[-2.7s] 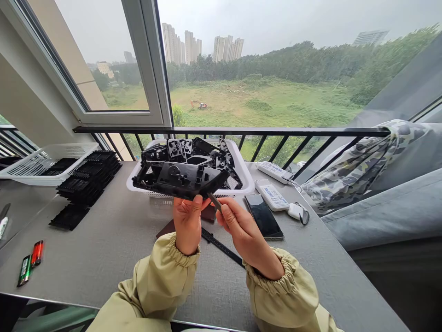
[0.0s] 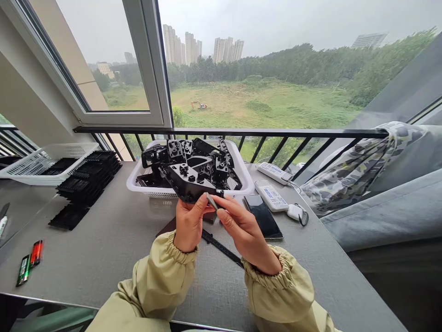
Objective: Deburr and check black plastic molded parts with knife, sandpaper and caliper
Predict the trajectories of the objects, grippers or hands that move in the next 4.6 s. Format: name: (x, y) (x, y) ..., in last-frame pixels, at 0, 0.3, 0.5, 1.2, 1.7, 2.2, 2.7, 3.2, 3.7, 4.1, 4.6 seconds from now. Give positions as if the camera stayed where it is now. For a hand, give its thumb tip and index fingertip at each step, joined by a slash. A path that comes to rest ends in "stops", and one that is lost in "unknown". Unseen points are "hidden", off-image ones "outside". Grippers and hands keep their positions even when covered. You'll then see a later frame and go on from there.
black plastic molded part: (189, 182) (186, 183) (177, 183) (177, 183) (182, 180) (186, 184) (176, 181) (176, 181) (191, 171) (195, 171) (194, 170)
metal file with yellow and black handle: (224, 216) (229, 213) (235, 214) (235, 215) (236, 209) (225, 215) (238, 217) (242, 220) (237, 218) (235, 223) (235, 223)
left hand: (207, 193)/(202, 190) (202, 192)/(202, 190) (203, 197)/(207, 191) (203, 198)/(209, 193) (193, 192)/(194, 186) (210, 197)/(202, 192) (198, 191)/(195, 185) (201, 193)/(198, 186) (207, 198)/(200, 187) (208, 204)/(202, 191) (208, 205)/(201, 193)
right hand: (218, 210)/(207, 197) (223, 207)/(211, 194) (223, 207)/(214, 193) (223, 208)/(214, 193) (227, 204)/(222, 187) (220, 209)/(207, 194) (219, 209)/(211, 196) (224, 208)/(216, 195) (232, 206)/(225, 215) (231, 208)/(226, 222) (234, 210)/(225, 217)

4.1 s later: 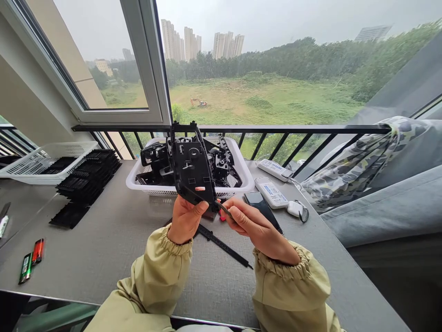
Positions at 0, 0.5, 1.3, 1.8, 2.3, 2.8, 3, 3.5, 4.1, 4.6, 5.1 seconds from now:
black plastic molded part: (193, 169) (193, 168) (195, 171) (215, 181) (204, 180) (188, 174) (187, 175) (187, 175) (194, 177) (193, 175) (187, 173)
left hand: (207, 202)/(201, 189) (207, 202)/(200, 191) (215, 206)/(206, 192) (217, 209)/(211, 186) (203, 192)/(199, 186) (195, 189)/(191, 183) (197, 192)/(189, 182) (197, 192)/(189, 181) (200, 189)/(192, 186) (204, 188)/(191, 182) (195, 185)/(183, 182)
right hand: (230, 205)/(226, 219) (233, 207)/(224, 214) (233, 206)/(217, 202) (235, 204)/(218, 204) (227, 210)/(215, 208) (221, 204)/(222, 205) (218, 203)/(220, 204) (218, 206)/(218, 206) (227, 196)/(218, 188) (217, 201)/(211, 190) (218, 197)/(218, 198)

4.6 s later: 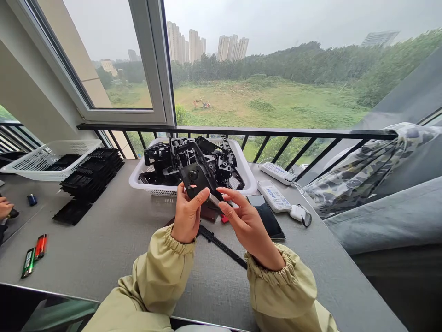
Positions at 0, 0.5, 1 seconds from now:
black plastic molded part: (197, 175) (191, 173) (189, 179)
metal file with yellow and black handle: (234, 214) (239, 215) (242, 204)
left hand: (208, 188)/(195, 182) (199, 186)/(186, 182) (208, 189)/(185, 182)
right hand: (220, 202)/(214, 191) (221, 198)/(221, 199) (226, 192)/(224, 193)

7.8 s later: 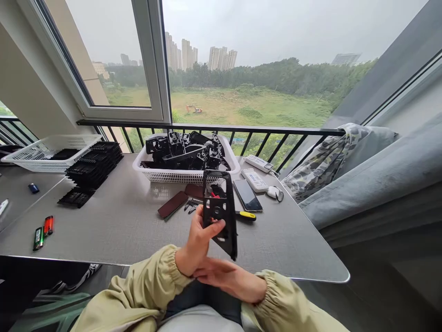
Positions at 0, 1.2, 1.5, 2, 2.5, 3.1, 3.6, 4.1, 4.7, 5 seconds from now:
black plastic molded part: (219, 212) (189, 194) (188, 194) (189, 195) (190, 198) (188, 198) (181, 195) (179, 195) (183, 195) (185, 197)
left hand: (226, 220)/(215, 213) (193, 199)/(185, 198) (192, 200)/(185, 199) (193, 201)/(186, 199) (192, 202)/(187, 199) (187, 197)/(187, 194) (176, 196)/(178, 192) (173, 194)/(177, 191) (179, 195)/(180, 191) (182, 196)/(181, 192)
right hand: (210, 264)/(202, 264) (244, 195)/(250, 191) (249, 208)/(252, 198) (246, 206)/(253, 197) (220, 217)/(220, 211) (207, 208)/(208, 211) (206, 207)/(205, 205) (206, 210)/(205, 210) (206, 203)/(205, 196) (204, 200)/(205, 191)

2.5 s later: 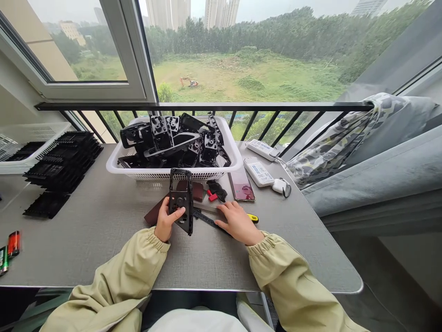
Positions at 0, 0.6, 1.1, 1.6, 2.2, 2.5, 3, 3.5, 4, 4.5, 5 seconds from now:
black plastic molded part: (181, 201) (178, 202) (169, 199) (167, 198) (171, 200) (174, 201) (174, 199) (186, 200) (181, 199) (188, 214) (186, 244)
folded reddish-brown sandpaper: (198, 191) (198, 191) (198, 191) (198, 191) (198, 191) (191, 191) (194, 194) (193, 226) (193, 221) (203, 216) (194, 240)
left hand: (183, 207)/(178, 202) (176, 203)/(177, 196) (163, 202)/(167, 194) (159, 200)/(165, 193) (167, 201)/(168, 193) (171, 202)/(170, 194) (176, 203)/(172, 201) (195, 216)/(183, 207) (189, 211)/(185, 202) (181, 204)/(190, 209) (183, 203)/(177, 203)
right hand: (217, 218)/(216, 210) (202, 209)/(203, 211) (201, 208)/(199, 204) (201, 212)/(200, 210) (200, 203)/(199, 194) (198, 198)/(199, 187) (204, 192)/(202, 188) (197, 203)/(200, 200) (195, 205)/(198, 207) (206, 198)/(202, 198) (190, 221)/(194, 226)

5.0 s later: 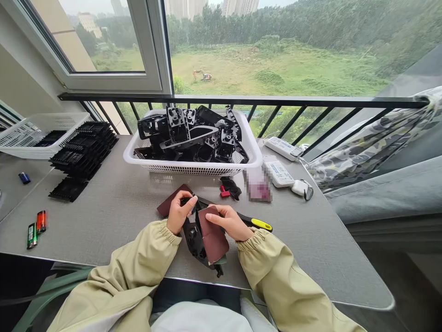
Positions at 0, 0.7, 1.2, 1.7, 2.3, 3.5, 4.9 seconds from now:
black plastic molded part: (198, 238) (197, 255) (196, 255) (196, 255) (196, 251) (190, 253) (194, 249)
folded reddish-brown sandpaper: (213, 234) (220, 230) (222, 230) (221, 231) (224, 224) (237, 230) hidden
left hand: (197, 197)/(190, 197) (206, 203)/(197, 213) (204, 204)/(197, 215) (205, 203)/(197, 214) (205, 204)/(197, 210) (213, 230)/(213, 229) (211, 216)/(207, 215)
right hand: (205, 215)/(207, 221) (209, 207)/(215, 217) (209, 209)/(217, 218) (209, 209)/(218, 218) (213, 203)/(218, 210) (215, 212)/(224, 218) unknown

